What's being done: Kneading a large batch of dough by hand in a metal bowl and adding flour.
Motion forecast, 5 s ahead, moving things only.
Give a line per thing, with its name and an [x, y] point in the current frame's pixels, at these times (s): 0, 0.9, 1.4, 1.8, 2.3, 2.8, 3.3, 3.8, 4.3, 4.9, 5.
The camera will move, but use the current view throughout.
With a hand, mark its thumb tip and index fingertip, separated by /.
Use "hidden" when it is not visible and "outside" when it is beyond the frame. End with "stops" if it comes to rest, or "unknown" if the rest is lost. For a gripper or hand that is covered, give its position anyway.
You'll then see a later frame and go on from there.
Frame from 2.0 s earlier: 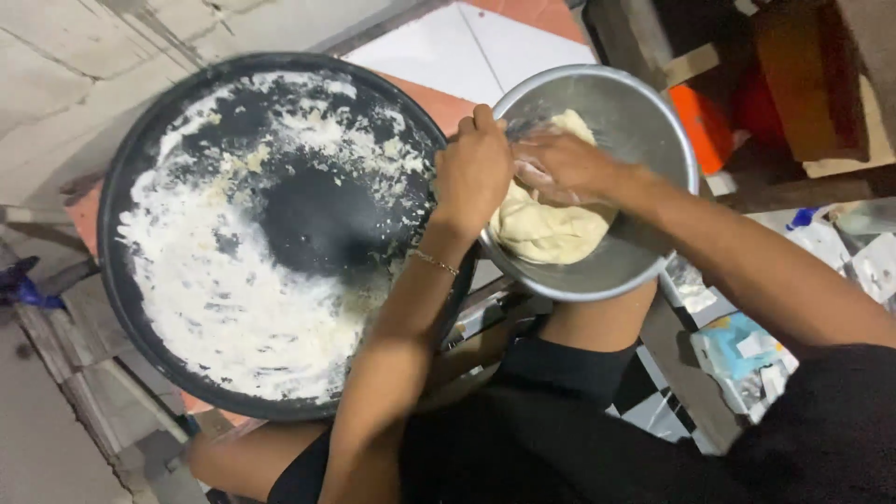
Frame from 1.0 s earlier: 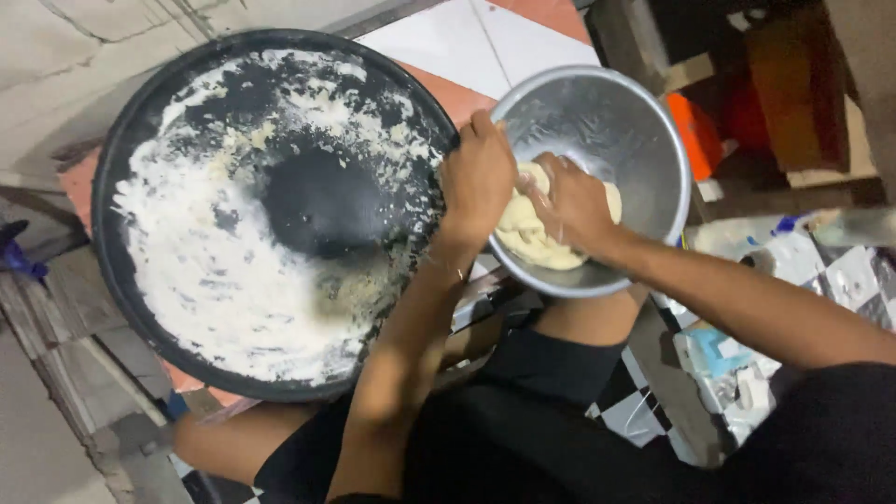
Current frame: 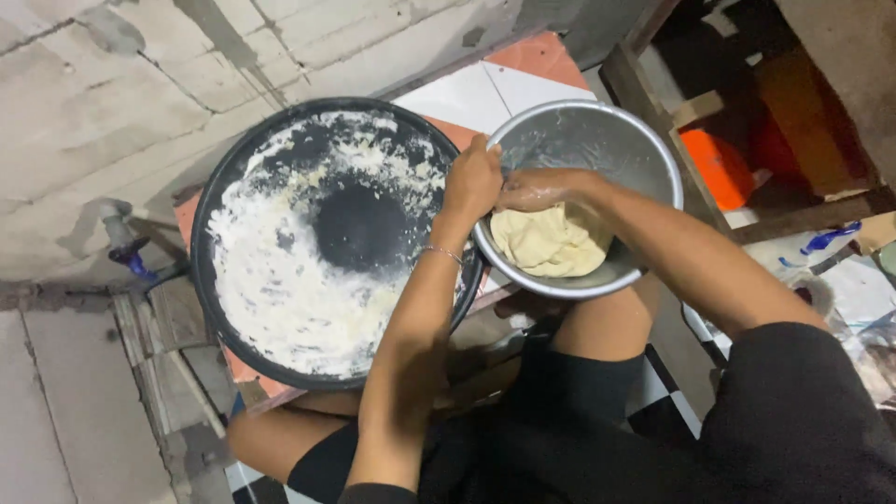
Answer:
lump of dough: [549, 238] [586, 198] [566, 170] [574, 171] [558, 194] [558, 213] [567, 229] [586, 184] [589, 174] [551, 194] [550, 196]
metal mixing bowl: [577, 199] [576, 184] [564, 163] [575, 167] [596, 189] [592, 192] [590, 193] [582, 175] [588, 185] stops
left hand: [497, 146]/[486, 147] [505, 129]/[500, 140] [508, 129]/[509, 130] [526, 111]/[513, 120] [526, 128]/[514, 134] [520, 128]/[510, 135] [522, 131]/[510, 138] [518, 126]/[504, 125] [522, 126]/[511, 133] stops
right hand: [493, 200]/[515, 214] [562, 261]/[539, 237] [538, 231]/[549, 228] [539, 232]/[518, 221] [551, 171]/[605, 133] [547, 181]/[559, 154] [531, 248]/[532, 203] [519, 237]/[521, 216] [506, 196]/[520, 186] [531, 149]/[586, 138] [529, 148]/[558, 136]

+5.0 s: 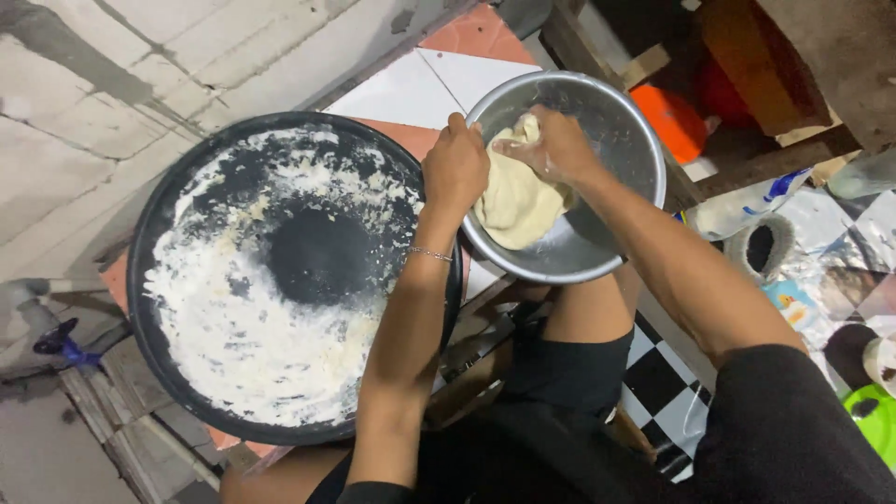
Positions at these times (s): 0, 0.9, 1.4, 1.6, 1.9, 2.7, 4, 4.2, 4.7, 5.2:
lump of dough: [521, 192] [547, 238] [561, 228] [541, 207] [539, 215] [533, 224] [542, 225] [540, 223] [564, 225] [552, 207]
left hand: [473, 126]/[464, 133] [477, 126]/[465, 134] [479, 127]/[466, 134] [480, 122]/[468, 132] [483, 118]/[469, 128] [476, 120]/[464, 128] [488, 116]/[472, 122] stops
right hand: [491, 146]/[518, 126] [497, 182]/[515, 189] [494, 192]/[513, 185] [533, 142]/[538, 136] [496, 160]/[535, 157] [525, 189]/[505, 178] [529, 202]/[520, 193] [488, 222]/[508, 192] [550, 237]/[538, 222] [532, 238]/[506, 202]

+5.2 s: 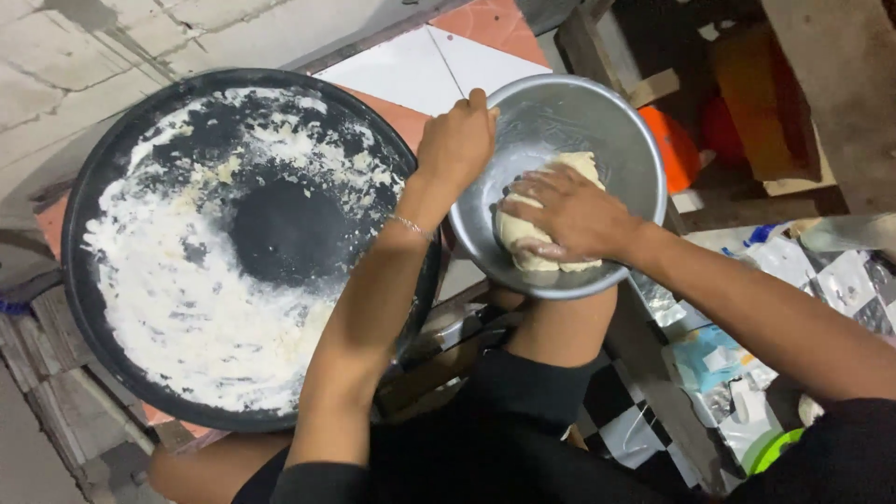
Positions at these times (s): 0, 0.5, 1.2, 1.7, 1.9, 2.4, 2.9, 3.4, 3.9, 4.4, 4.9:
lump of dough: [546, 217] [558, 193] [527, 198] [525, 218] [526, 225] [516, 230] [540, 208] [526, 211] stops
blue and white flour bag: [725, 242] [725, 242] [725, 242] [725, 242] [725, 242] [725, 242] [725, 242] [725, 242] [749, 236] [812, 266] [782, 240]
left hand: [494, 112]/[478, 109] [501, 113]/[489, 119] [497, 111]/[481, 113] [487, 117]/[471, 118] [491, 115]/[472, 119] [488, 116]/[472, 118] [487, 117]/[464, 99] [730, 356]/[719, 309] [714, 250]/[715, 251] [786, 277]/[759, 291] [681, 249]/[682, 231]
right hand: [522, 248]/[501, 206] [501, 226]/[484, 203] [524, 152]/[568, 170] [530, 208]/[522, 166] [565, 208]/[555, 179] [497, 249]/[488, 192] [481, 207]/[483, 166] [865, 381]/[840, 375] [778, 403]/[768, 399] [691, 374]/[679, 355] [717, 316]/[713, 249]

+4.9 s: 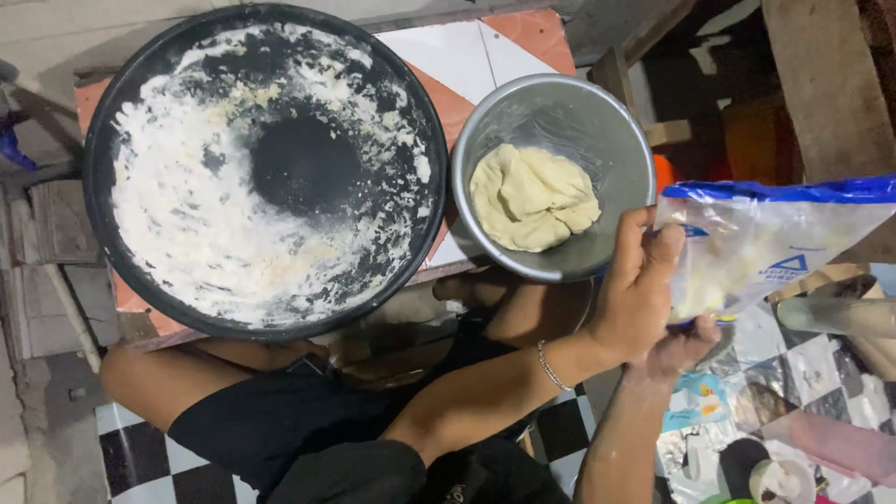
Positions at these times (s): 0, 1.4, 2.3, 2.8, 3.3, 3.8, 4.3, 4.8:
lump of dough: [532, 197] [532, 197] [532, 197] [532, 197] [532, 197] [532, 197] [532, 197] [517, 213]
blue and white flour bag: [756, 245] [685, 227] [708, 216] [761, 255] [743, 310] [707, 297] [674, 284] [674, 284]
left hand: [666, 231]/[670, 221] [633, 222]/[638, 208] [684, 237]/[672, 230] [744, 307]/[710, 225] [774, 319]/[760, 312] [689, 296]/[679, 300] [570, 281]/[565, 293] [487, 117]/[472, 126]
right hand: [687, 316]/[694, 264] [734, 283]/[755, 249] [702, 294]/[700, 241] [700, 308]/[696, 277] [666, 338]/[662, 310] [683, 337]/[680, 340] [685, 241]/[698, 200] [479, 200]/[509, 157]

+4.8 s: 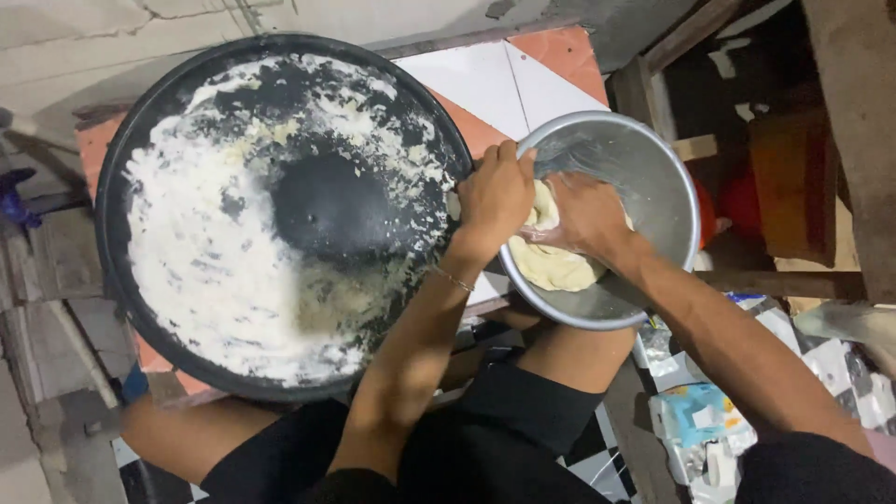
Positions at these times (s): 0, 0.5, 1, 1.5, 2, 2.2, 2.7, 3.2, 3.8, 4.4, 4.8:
lump of dough: [560, 245] [555, 256] [575, 241] [565, 260] [578, 244] [571, 244] [581, 240] [579, 220] [567, 232] [560, 264] [591, 270]
left hand: [533, 152]/[513, 157] [537, 161]/[520, 165] [540, 151]/[522, 159] [536, 150]/[514, 155] [544, 137]/[522, 144] [544, 142]/[520, 149] [547, 142]/[524, 150] [548, 136]/[528, 139] [523, 170]/[504, 171] [507, 197]/[491, 186] [540, 160]/[520, 150]
right hand: [522, 233]/[550, 187] [549, 234]/[551, 185] [520, 254]/[540, 168] [573, 274]/[578, 230] [514, 251]/[521, 197] [513, 218]/[532, 190] [568, 292]/[577, 253] [530, 252]/[525, 224] [583, 195]/[612, 200] [532, 255]/[529, 204] [606, 299]/[621, 244]

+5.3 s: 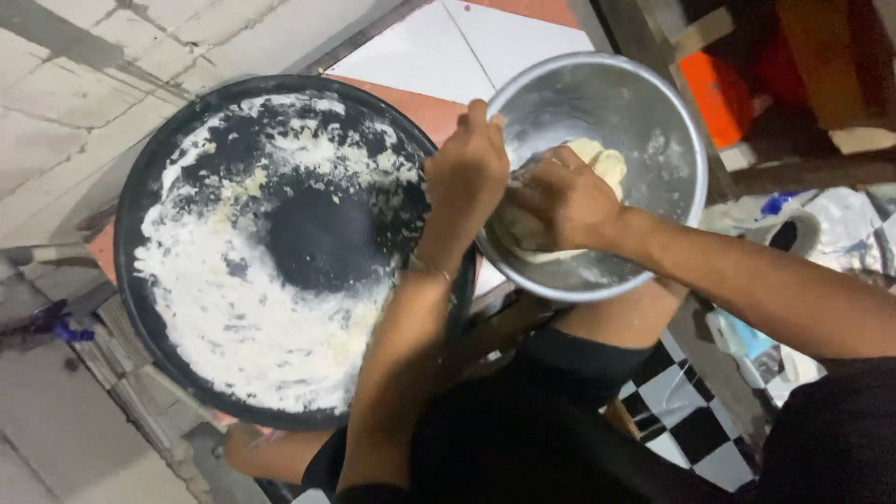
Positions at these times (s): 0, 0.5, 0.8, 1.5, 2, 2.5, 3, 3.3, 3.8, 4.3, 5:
lump of dough: [563, 196] [550, 217] [569, 249] [576, 198] [563, 206] [572, 217] [571, 188] [556, 210] [583, 219] [588, 201] [540, 216]
metal mixing bowl: [589, 176] [587, 196] [594, 217] [569, 190] [580, 200] [570, 208] [576, 195] [568, 199] [571, 201] [574, 198] [574, 209]
left hand: [499, 125]/[484, 123] [494, 144]/[481, 138] [504, 153]/[490, 145] [514, 130]/[495, 120] [499, 135]/[486, 125] [495, 139]/[481, 126] [502, 136]/[487, 131] [501, 126]/[488, 119] [498, 132]/[484, 119] [495, 142]/[485, 125] [484, 158]/[471, 144]
right hand: [520, 236]/[510, 196] [501, 186]/[511, 168] [517, 239]/[536, 210] [525, 267]/[525, 235] [496, 220]/[490, 192] [513, 275]/[526, 252] [508, 245]/[502, 222] [496, 222]/[511, 215] [532, 291]/[513, 260] [553, 303]/[545, 270] [534, 215]/[546, 202]

